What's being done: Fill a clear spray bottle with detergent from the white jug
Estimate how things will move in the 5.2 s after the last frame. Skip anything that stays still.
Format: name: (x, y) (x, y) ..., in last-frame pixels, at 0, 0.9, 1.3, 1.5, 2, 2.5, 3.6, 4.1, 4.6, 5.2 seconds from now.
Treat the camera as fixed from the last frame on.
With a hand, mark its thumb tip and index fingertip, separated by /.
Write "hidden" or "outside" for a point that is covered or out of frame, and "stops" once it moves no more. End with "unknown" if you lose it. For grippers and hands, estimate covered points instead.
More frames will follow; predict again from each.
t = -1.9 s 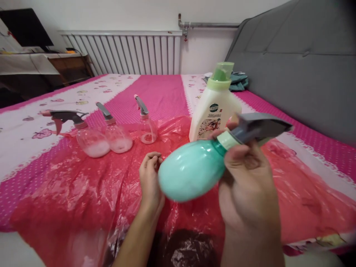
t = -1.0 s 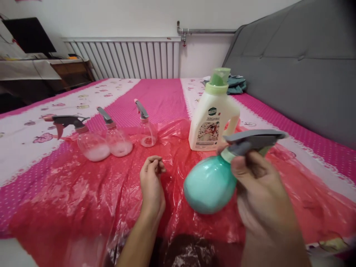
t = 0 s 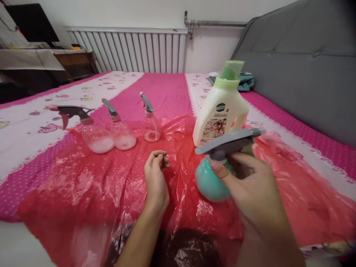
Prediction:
teal spray bottle with gray trigger head: (217, 168) (222, 158) (218, 154) (227, 162) (218, 163) (226, 163) (219, 171) (214, 171) (209, 171) (216, 176)
right hand: (210, 156)/(213, 152) (233, 149)/(234, 141) (231, 148)/(235, 142) (234, 147)/(234, 141) (224, 149)/(227, 144) (231, 147)/(234, 143) (226, 147)/(229, 141) (221, 149)/(226, 143) (217, 152)/(222, 145) (229, 148)/(228, 146)

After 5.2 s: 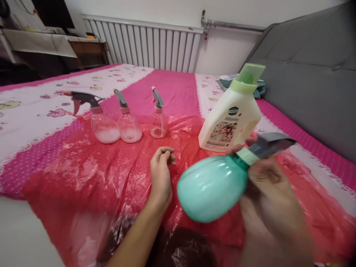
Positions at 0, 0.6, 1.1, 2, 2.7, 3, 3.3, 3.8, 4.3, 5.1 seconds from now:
teal spray bottle with gray trigger head: (227, 177) (228, 174) (223, 178) (217, 172) (222, 179) (230, 176) (225, 180) (222, 171) (216, 158) (217, 169)
right hand: (244, 151)/(241, 149) (238, 151)/(241, 147) (239, 150)/(236, 146) (230, 150)/(230, 147) (234, 151)/(232, 144) (240, 151)/(245, 145) (236, 152)/(238, 147) (226, 152)/(227, 148) (218, 153)/(218, 141) (222, 164)/(221, 149)

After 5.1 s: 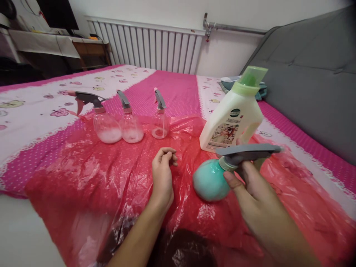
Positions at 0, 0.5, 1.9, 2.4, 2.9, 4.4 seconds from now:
teal spray bottle with gray trigger head: (220, 171) (229, 162) (222, 162) (220, 167) (218, 167) (234, 161)
right hand: (225, 166)/(223, 151) (243, 152)/(248, 137) (235, 150)/(243, 135) (235, 150)/(238, 136) (230, 150)/(237, 138) (242, 153)/(251, 141)

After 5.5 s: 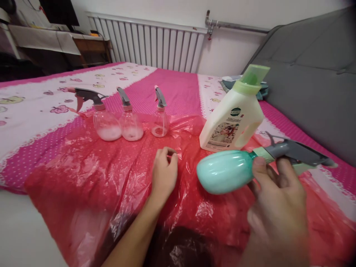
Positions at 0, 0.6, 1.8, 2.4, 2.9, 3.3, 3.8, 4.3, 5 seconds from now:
teal spray bottle with gray trigger head: (241, 165) (229, 164) (224, 165) (224, 165) (219, 167) (214, 170) (218, 170) (233, 164) (222, 160)
left hand: (174, 155)/(176, 157) (181, 153)/(185, 157) (177, 151)/(179, 154) (177, 151)/(179, 153) (173, 151)/(174, 152) (170, 151)/(172, 151) (169, 151)/(170, 152) (170, 150)/(172, 151) (182, 153)/(184, 156)
right hand: (250, 154)/(262, 150) (241, 150)/(250, 138) (234, 151)/(243, 141) (234, 150)/(241, 140) (228, 151)/(234, 140) (223, 153)/(226, 142) (228, 153)/(231, 143) (251, 149)/(246, 143) (233, 145)/(242, 138)

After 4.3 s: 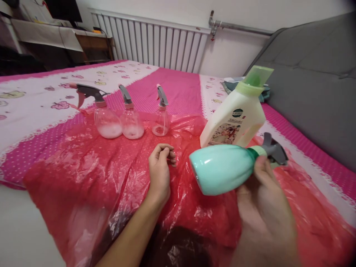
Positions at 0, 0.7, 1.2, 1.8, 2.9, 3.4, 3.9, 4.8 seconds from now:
teal spray bottle with gray trigger head: (234, 165) (222, 160) (222, 160) (234, 160) (232, 162) (224, 167) (229, 169) (241, 166)
left hand: (171, 149)/(172, 150) (182, 153)/(185, 155) (194, 158)/(199, 158) (191, 160)/(197, 160) (202, 177)/(210, 163) (195, 164)/(200, 159) (193, 162)/(198, 160) (193, 162)/(198, 160)
right hand: (253, 150)/(247, 144) (235, 146)/(243, 139) (228, 149)/(235, 139) (243, 148)/(253, 139) (235, 155)/(236, 141) (223, 160)/(218, 151) (230, 164)/(228, 151) (248, 155)/(253, 141)

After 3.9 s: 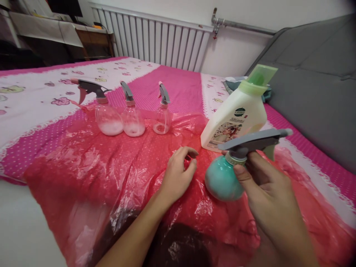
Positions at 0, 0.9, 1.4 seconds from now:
teal spray bottle with gray trigger head: (230, 168) (242, 164) (239, 165)
right hand: (232, 162)/(229, 150) (249, 153)/(255, 140) (245, 150)/(256, 135)

